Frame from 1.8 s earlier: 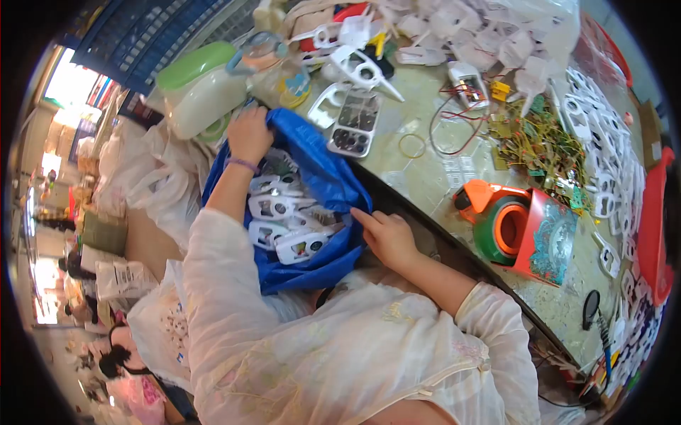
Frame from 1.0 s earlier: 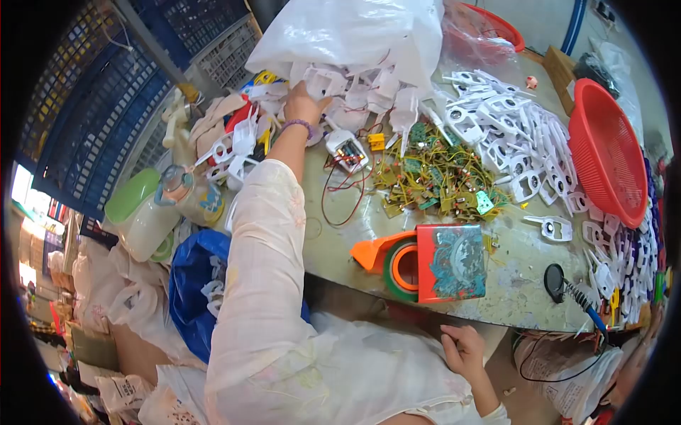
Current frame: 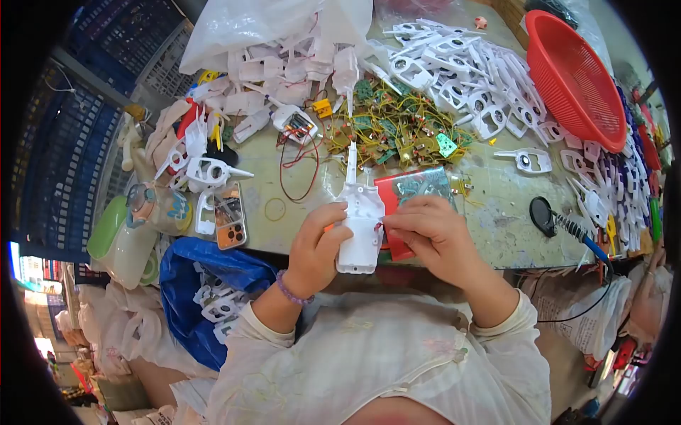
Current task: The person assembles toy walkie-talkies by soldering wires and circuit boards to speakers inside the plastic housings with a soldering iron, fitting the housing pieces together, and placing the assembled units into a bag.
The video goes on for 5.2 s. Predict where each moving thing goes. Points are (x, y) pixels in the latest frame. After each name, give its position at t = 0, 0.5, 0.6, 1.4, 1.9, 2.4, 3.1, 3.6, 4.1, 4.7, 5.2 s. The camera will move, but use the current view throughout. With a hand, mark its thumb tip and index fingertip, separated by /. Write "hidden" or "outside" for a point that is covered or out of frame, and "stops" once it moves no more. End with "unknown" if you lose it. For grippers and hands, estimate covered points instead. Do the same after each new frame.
white plastic back housing with battery wires: (360, 225) (372, 226) (375, 222) (379, 219) stops
green circuit board with yellow wires: (446, 145) (446, 145) (446, 145) (445, 142) (457, 139) (481, 123) (440, 174) (437, 213) (427, 204) stops
left hand: (348, 238)/(345, 229) (380, 272)/(381, 231) (382, 270)/(383, 227) (398, 259)/(385, 191) (391, 242)/(389, 189) (411, 192)/(410, 153) (409, 183)/(426, 168) (397, 191)/(421, 188) (404, 213)/(391, 197) (405, 224)/(400, 215) (408, 219)/(407, 213)
right hand: (397, 234)/(387, 221) (412, 228)/(407, 218) (416, 228)/(412, 214) (444, 153)/(442, 127) (459, 154)/(457, 127) (501, 125)/(473, 102) (460, 163)/(438, 150) (454, 211)/(444, 198) (437, 203)/(433, 189) (425, 255)/(427, 247) (426, 266)/(429, 258)

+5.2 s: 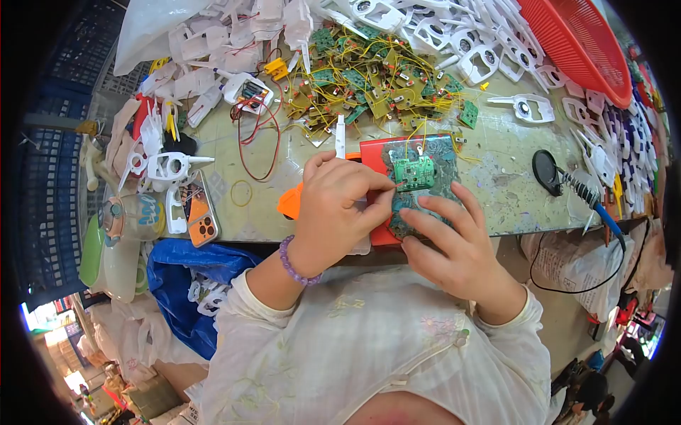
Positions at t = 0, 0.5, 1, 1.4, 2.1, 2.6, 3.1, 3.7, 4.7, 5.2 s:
green circuit board with yellow wires: (414, 174) (403, 166) (406, 170) (406, 170) (404, 167) (403, 168) (400, 180) stops
blue and black soldering iron: (598, 206) (598, 206) (598, 206) (598, 206) (598, 206) (598, 206) (598, 206) (598, 206) (608, 195) (575, 265)
left hand: (386, 195)/(384, 188) (387, 200)/(388, 191) (390, 196)/(393, 191) (388, 196)/(390, 192) (380, 223)/(382, 207) (382, 212)/(387, 202) (388, 207)/(398, 200) stops
right hand: (414, 251)/(417, 243) (420, 175)/(410, 139) (442, 174)/(447, 138) (576, 223)/(581, 223) (408, 235)/(409, 220) (417, 185)/(423, 163) (418, 183)/(401, 162) (611, 227)/(609, 220) (621, 196)/(613, 196) (603, 300)/(592, 287)

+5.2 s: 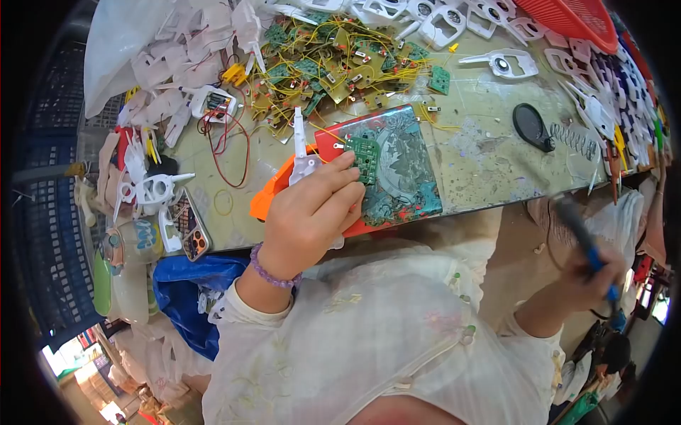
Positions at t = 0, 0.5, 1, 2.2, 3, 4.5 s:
blue and black soldering iron: (580, 234) (465, 240) (458, 237) (493, 198) (360, 126) (475, 207)
left hand: (353, 196)/(357, 184) (352, 200)/(354, 186) (352, 202)/(355, 187) (353, 201)/(354, 188) (329, 208)/(319, 195) (343, 195)/(348, 188)
right hand: (616, 273)/(602, 258) (502, 277)/(503, 253) (500, 274)/(502, 251) (504, 276)/(523, 222) (372, 161)/(359, 140) (510, 251)/(505, 227)

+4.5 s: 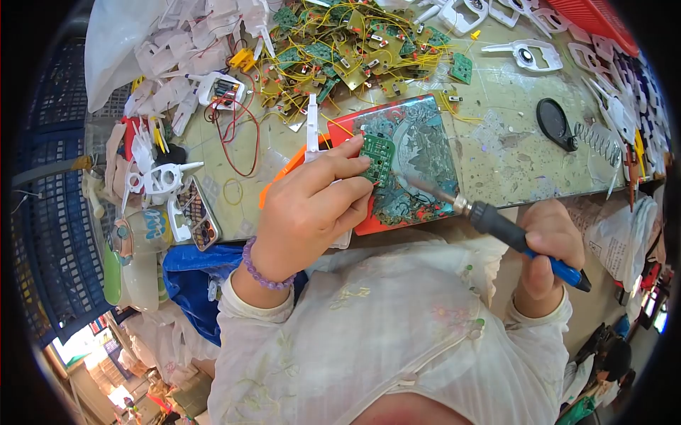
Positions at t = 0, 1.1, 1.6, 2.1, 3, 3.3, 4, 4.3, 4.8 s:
white plastic back housing with battery wires: (322, 181) (322, 181) (322, 181) (322, 181) (322, 181) (322, 206) (314, 215) (311, 219) (310, 212)
green circuit board with yellow wires: (376, 159) (377, 160) (377, 161) (375, 161) (379, 161) (322, 161) (288, 199) hidden hidden
blue and black soldering iron: (509, 233) (490, 237) (502, 244) (647, 255) (627, 170) stops
left hand: (358, 191)/(364, 185) (362, 198)/(364, 186) (362, 199)/(364, 187) (361, 189)/(364, 185) (394, 174)/(365, 144) (332, 190)/(314, 139) (301, 218)/(280, 163) (298, 195)/(284, 144) (299, 180)/(304, 166)
right hand: (531, 264)/(528, 237) (513, 258)/(508, 238) (515, 277)/(514, 252) (650, 270)/(656, 275) (574, 193)/(580, 184) (485, 179)/(489, 154) (310, 145)/(298, 126) (299, 204)/(265, 200) (455, 6)/outside

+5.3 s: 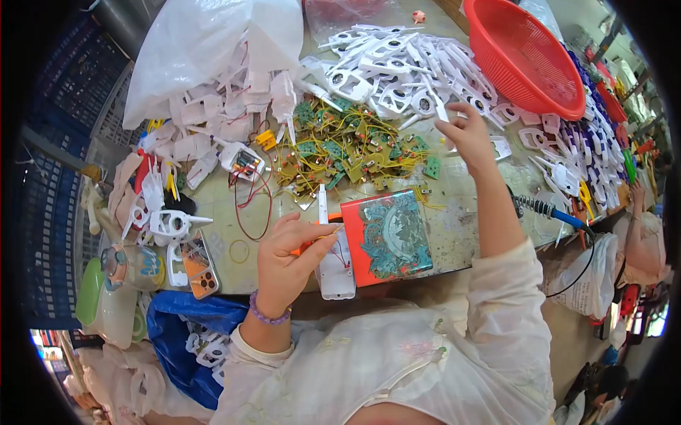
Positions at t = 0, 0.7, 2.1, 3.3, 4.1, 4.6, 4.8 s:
blue and black soldering iron: (559, 215) (559, 215) (559, 215) (544, 273) (462, 266) (457, 274) (456, 278)
white front housing with speaker: (443, 113) (403, 232) (388, 224) stops
left hand: (330, 239)/(332, 230) (358, 245)/(359, 237) (386, 247)/(384, 242) stops
right hand: (436, 123)/(445, 109) (436, 239)/(431, 219) (552, 245)/(552, 241) (584, 300)/(582, 286) (489, 299)/(493, 279) (480, 310)/(485, 293) (474, 313)/(480, 300)

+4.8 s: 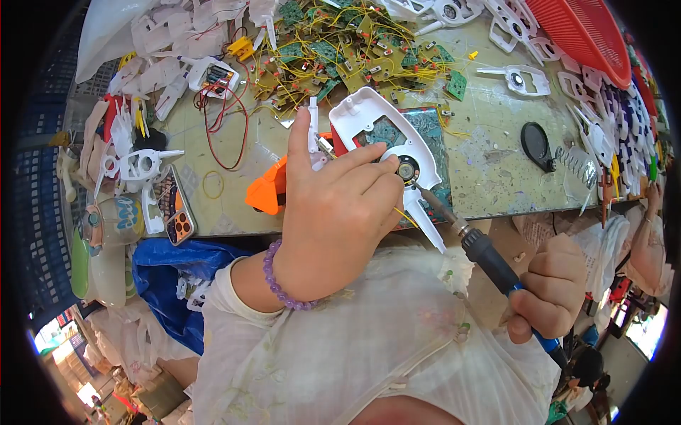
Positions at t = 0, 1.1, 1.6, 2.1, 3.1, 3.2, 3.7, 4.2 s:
blue and black soldering iron: (497, 270) (494, 274) (497, 273) (500, 270) (548, 240) (546, 240) (533, 258) (513, 254)
right hand: (504, 315)/(516, 298) (493, 315)/(508, 304) (499, 314)/(514, 301) (507, 313)/(520, 293) (572, 279)/(567, 255) (571, 279)/(566, 255) (563, 302)/(560, 269) (539, 309)/(538, 272)

